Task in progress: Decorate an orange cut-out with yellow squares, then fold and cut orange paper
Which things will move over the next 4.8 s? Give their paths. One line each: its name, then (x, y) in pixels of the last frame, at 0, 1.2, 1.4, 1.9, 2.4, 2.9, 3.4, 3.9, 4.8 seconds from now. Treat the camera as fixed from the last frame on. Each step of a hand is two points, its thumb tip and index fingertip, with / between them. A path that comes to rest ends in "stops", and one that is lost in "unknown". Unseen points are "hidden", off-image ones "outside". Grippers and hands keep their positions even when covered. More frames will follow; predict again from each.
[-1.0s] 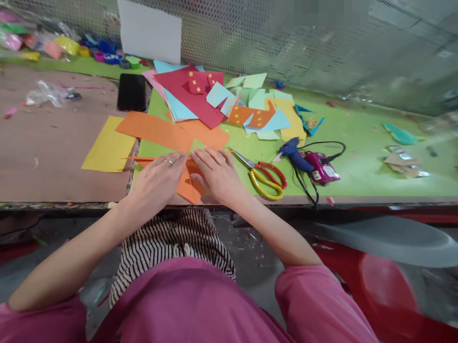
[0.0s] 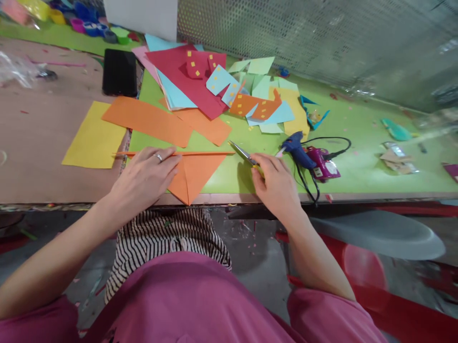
scissors with yellow and red handles: (254, 162) (262, 169) stops
left hand: (176, 166)/(181, 159) (173, 177)/(174, 158) (174, 176)/(173, 161) (177, 173)/(176, 171) (177, 177)/(180, 173) (180, 177)/(183, 175) (181, 185)/(183, 181) (181, 184)/(181, 185) (173, 184)/(185, 173)
right hand: (250, 169)/(242, 156) (197, 181)/(196, 171) (197, 178)/(198, 168) (193, 174)/(194, 175) (194, 175)/(194, 178) (193, 170)/(193, 173) stops

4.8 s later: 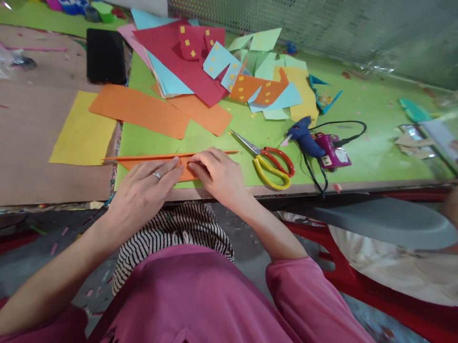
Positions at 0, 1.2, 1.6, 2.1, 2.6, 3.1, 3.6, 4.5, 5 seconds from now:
folded orange paper: (182, 166) (181, 164) (181, 163) (183, 163) (182, 164) (182, 164) (181, 164) (190, 164) (190, 160)
left hand: (170, 179)/(183, 167) (191, 202)/(186, 172) (193, 208)/(187, 172) (194, 212)/(191, 170) (192, 211)/(192, 172) (181, 202)/(187, 176) (159, 208)/(157, 174) (186, 175)/(186, 167) (183, 167)/(184, 166)
right hand: (190, 162)/(191, 164) (191, 192)/(192, 179) (187, 195)/(190, 181) (189, 194)/(189, 181) (197, 196)/(201, 178) (180, 196)/(182, 180) (177, 196)/(181, 179) (196, 178)/(197, 172) (196, 173)/(197, 171)

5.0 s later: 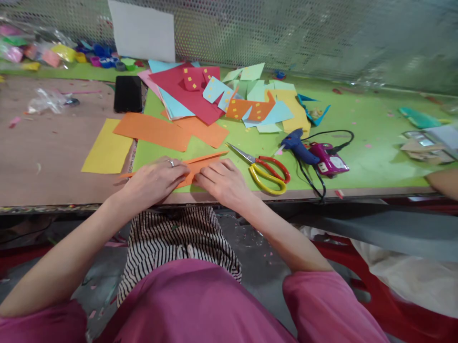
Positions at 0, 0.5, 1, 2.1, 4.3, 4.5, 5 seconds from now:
folded orange paper: (192, 169) (190, 165) (192, 163) (187, 169) (173, 168) (171, 172) (173, 179)
scissors with yellow and red handles: (261, 169) (261, 169) (261, 169) (261, 169) (257, 187) (224, 210) (227, 213)
left hand: (185, 174)/(187, 175) (185, 172)/(188, 172) (187, 169)/(185, 172) (178, 175)/(183, 174) (167, 163)/(171, 150) (169, 165)/(170, 149) (168, 173)/(173, 151)
right hand: (196, 180)/(198, 178) (192, 174)/(197, 176) (196, 172)/(199, 173) (200, 169)/(198, 173) (245, 203)/(245, 193) (221, 240)/(222, 222) (221, 238)/(224, 228)

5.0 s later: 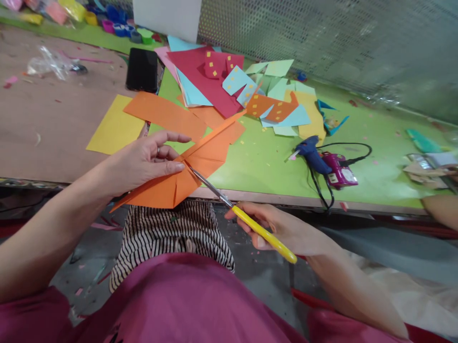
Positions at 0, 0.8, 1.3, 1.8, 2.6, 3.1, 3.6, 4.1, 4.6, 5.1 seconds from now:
folded orange paper: (188, 171) (195, 177) (193, 177) (193, 176) (196, 176) (195, 176) (194, 167) (193, 160) stops
scissors with yellow and red handles: (242, 214) (245, 214) (240, 212) (239, 213) (238, 211) (238, 210) (278, 180) (288, 165) stops
left hand: (185, 164)/(190, 141) (192, 167)/(197, 146) (189, 166)/(197, 150) (189, 170)/(199, 152) stops
right hand: (234, 239)/(234, 228) (240, 242)/(225, 222) (232, 234)/(228, 223) (230, 236)/(229, 225) (230, 235)/(225, 222) (230, 232)/(228, 225) (275, 189)/(278, 177) (234, 175)/(230, 169) (223, 160)/(220, 153) (206, 161)/(207, 162)

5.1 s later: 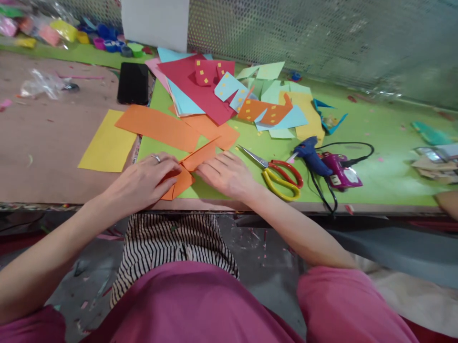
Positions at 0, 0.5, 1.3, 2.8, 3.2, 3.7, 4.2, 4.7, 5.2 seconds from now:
folded orange paper: (186, 171) (188, 170) (191, 171) (194, 168) (197, 166) stops
left hand: (177, 175)/(179, 173) (177, 176)/(184, 165) (185, 171)/(186, 170) (191, 166)/(189, 167) (194, 163)/(190, 167) (195, 163)/(191, 167) (193, 165)/(191, 166) (198, 167)/(194, 171) (197, 166)/(193, 169)
right hand: (199, 171)/(201, 171) (201, 172)/(198, 172) (197, 175)/(195, 176) (205, 170)/(209, 175) (208, 167)/(210, 173) (208, 169)/(212, 173) (204, 170)/(210, 175) (204, 174)/(206, 178) (207, 173)/(209, 177)

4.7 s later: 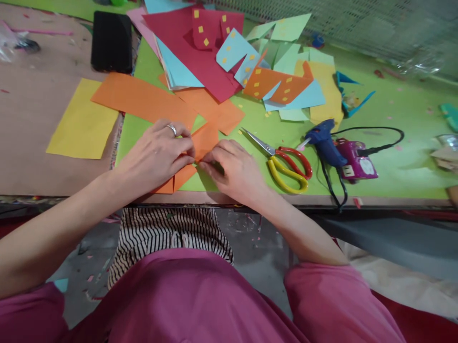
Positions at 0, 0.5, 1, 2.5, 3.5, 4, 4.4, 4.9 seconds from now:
left hand: (192, 153)/(189, 158) (192, 152)/(188, 155) (179, 154)/(180, 155) (166, 171)/(187, 158) (167, 168)/(188, 161) (163, 169)/(191, 161) (162, 169)/(184, 160) (170, 168)/(181, 158)
right hand: (200, 162)/(202, 166) (203, 161)/(206, 166) (203, 160)/(206, 165) (204, 157)/(209, 165) (202, 160)/(187, 157) (215, 168)/(195, 161) (220, 169)/(197, 158) (210, 171)/(195, 162)

